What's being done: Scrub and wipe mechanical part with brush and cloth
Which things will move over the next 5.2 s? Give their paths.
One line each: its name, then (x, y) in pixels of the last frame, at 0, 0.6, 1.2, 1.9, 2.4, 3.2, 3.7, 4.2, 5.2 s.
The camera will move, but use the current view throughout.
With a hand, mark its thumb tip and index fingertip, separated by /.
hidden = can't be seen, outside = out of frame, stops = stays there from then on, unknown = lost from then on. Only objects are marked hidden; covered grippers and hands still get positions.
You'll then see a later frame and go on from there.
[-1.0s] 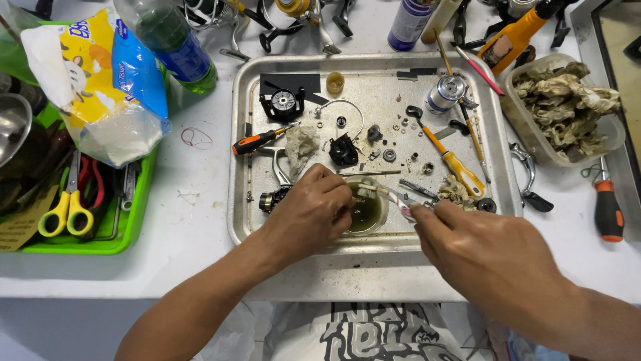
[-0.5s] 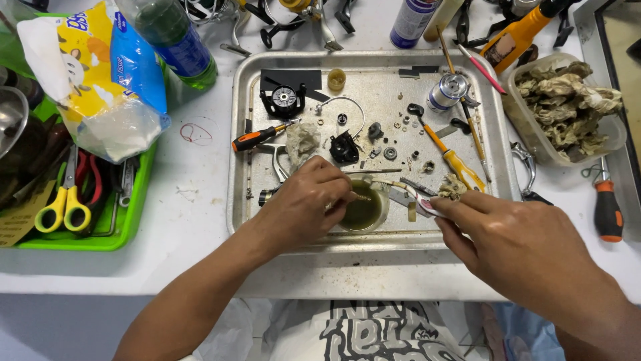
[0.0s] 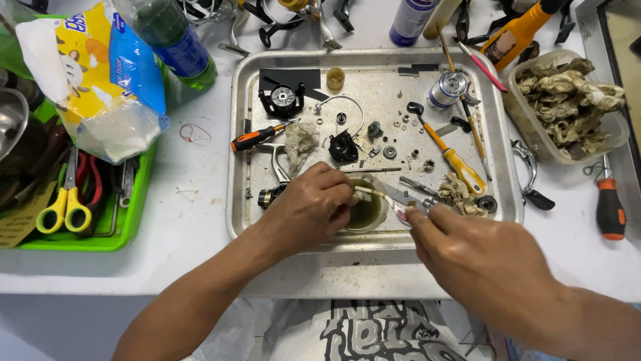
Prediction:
white and pink toothbrush: (394, 206) (393, 205) (400, 201) (398, 205) (402, 201) (409, 202) (393, 205) (397, 204) (405, 211)
left hand: (348, 207)/(350, 201) (344, 207)/(348, 203) (349, 208)/(350, 204) (351, 209)/(351, 207) (355, 210)/(354, 206) (352, 199)/(356, 187) (352, 199)/(353, 188) (355, 204)/(355, 193) (354, 205)/(358, 192)
right hand: (414, 236)/(412, 217) (422, 222)/(416, 210) (422, 232)/(414, 205) (422, 240)/(413, 211) (419, 225)/(417, 210) (433, 231)/(423, 207) (411, 236)/(410, 216) (418, 245)/(414, 207) (425, 230)/(425, 215)

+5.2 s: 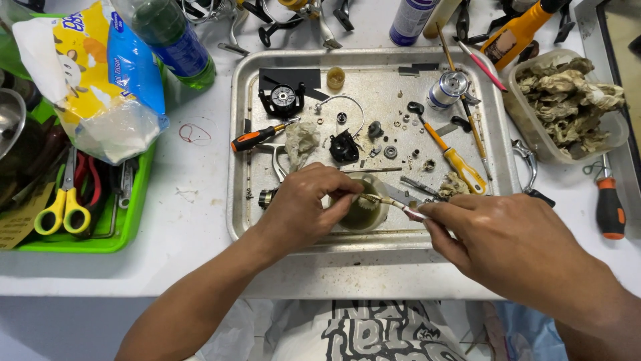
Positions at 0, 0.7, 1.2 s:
white and pink toothbrush: (404, 208) (397, 207) (392, 202)
left hand: (352, 202)/(357, 189) (342, 199)/(347, 190) (347, 204)/(349, 199)
right hand: (424, 226)/(424, 211) (419, 228)/(418, 216) (408, 228)/(406, 208)

